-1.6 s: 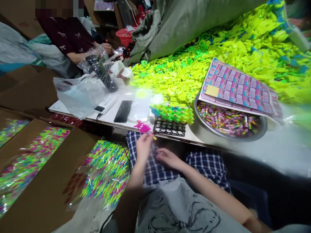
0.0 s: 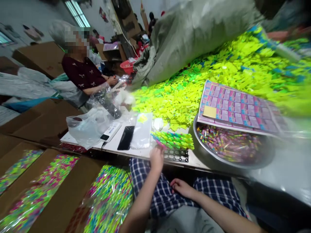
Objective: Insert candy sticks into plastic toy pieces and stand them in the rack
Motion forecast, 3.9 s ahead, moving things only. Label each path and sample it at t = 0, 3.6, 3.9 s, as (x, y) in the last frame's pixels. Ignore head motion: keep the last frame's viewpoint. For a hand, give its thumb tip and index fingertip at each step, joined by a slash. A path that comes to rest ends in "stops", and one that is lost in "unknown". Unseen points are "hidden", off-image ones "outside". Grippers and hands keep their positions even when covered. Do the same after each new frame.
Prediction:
pink plastic toy piece: hidden (188, 87) (190, 97)
left hand: (164, 150)/(164, 149) (157, 150)/(156, 145) (148, 171)/(147, 164)
right hand: (172, 190)/(170, 189) (189, 95)/(188, 84) (194, 106)/(189, 96)

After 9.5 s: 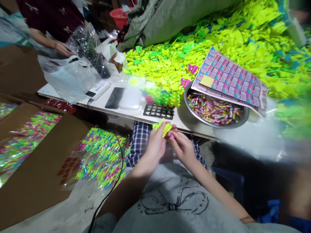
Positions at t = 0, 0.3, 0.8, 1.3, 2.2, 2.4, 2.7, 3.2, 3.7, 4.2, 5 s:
yellow plastic toy piece: (164, 128) (169, 129) (163, 140) (169, 145) (173, 146) (169, 142) (166, 140) (169, 143) (179, 147) (180, 150) (170, 138)
bunch of candy sticks: (171, 135) (177, 138) (171, 145) (177, 151) (180, 154) (177, 149) (173, 146) (177, 150) (187, 154) (189, 155) (178, 145)
left hand: (167, 122)/(169, 122) (172, 125)/(174, 124) (167, 141)/(170, 132) (174, 146)/(175, 138) (176, 146)/(180, 141) (173, 143)/(176, 137) (169, 141)/(171, 135) (173, 143)/(175, 137) (183, 147)/(185, 140) (181, 147)/(185, 141) (171, 135)/(176, 130)
right hand: (172, 140)/(166, 133) (177, 141)/(171, 136) (170, 150)/(165, 145) (176, 155)/(170, 149) (180, 157)/(173, 152) (176, 153)/(170, 150) (172, 153)/(174, 147) (176, 155)/(178, 150) (185, 158)/(185, 152) (187, 160)/(184, 153) (180, 148)/(173, 145)

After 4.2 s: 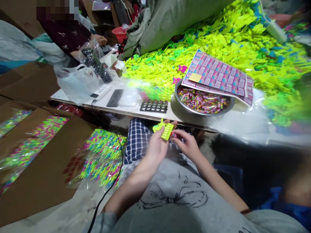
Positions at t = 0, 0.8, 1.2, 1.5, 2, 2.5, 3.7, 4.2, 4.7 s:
yellow plastic toy piece: (165, 129) (157, 121) (151, 115) (154, 113) (153, 113) (152, 113) (131, 98) (135, 102) (138, 102)
bunch of candy sticks: (174, 135) (164, 127) (157, 121) (159, 119) (158, 118) (157, 120) hidden hidden hidden
left hand: (165, 127)/(169, 122) (157, 118)/(162, 115) (154, 112)/(156, 112) (155, 110)/(159, 111) (155, 111)/(158, 112) (150, 113)/(152, 114) (137, 103)/(137, 103) (140, 105)/(139, 107) (141, 104)/(141, 105)
right hand: (172, 139)/(170, 134) (165, 129)/(161, 128) (155, 123)/(155, 122) (157, 120)/(155, 119) (157, 119)/(154, 121) (157, 114)/(159, 125) (152, 123)/(150, 124) (160, 131)/(158, 130) (159, 130)/(157, 129)

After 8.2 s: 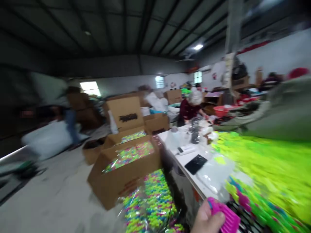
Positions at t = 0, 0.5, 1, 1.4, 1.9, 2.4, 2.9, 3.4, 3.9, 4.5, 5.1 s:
pink plastic toy piece: (225, 216) (222, 207) (241, 218) outside outside outside outside outside outside outside outside
left hand: (221, 214)/(220, 211) (216, 211)/(212, 199) (241, 217)/(237, 204) outside/(265, 229) outside outside outside/(277, 225) outside/(283, 232) outside (250, 225)/(249, 224) (257, 224)/(255, 221)

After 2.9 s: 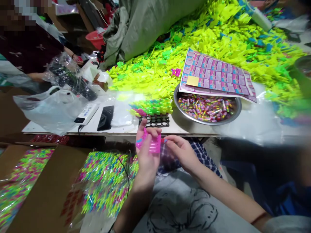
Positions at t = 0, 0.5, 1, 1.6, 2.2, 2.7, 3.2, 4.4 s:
pink plastic toy piece: (151, 142) (149, 145) (141, 147) (140, 142) (143, 137) (146, 139) (143, 145) (142, 130)
bunch of candy sticks: (166, 140) (163, 146) (157, 148) (151, 146) hidden hidden hidden (152, 136)
left hand: (151, 133)/(145, 123) (148, 137)/(146, 126) (142, 142)/(143, 139) (140, 136)/(139, 136) (143, 131)/(141, 130) (145, 132)/(144, 133) (138, 136)/(141, 137) (141, 123)/(143, 120)
right hand: (166, 141)/(163, 141) (163, 147)/(162, 146) (158, 150)/(157, 149) (147, 152)/(145, 148) (149, 145)/(146, 145) (150, 145)/(146, 144) (146, 152)/(141, 148) (152, 138)/(149, 137)

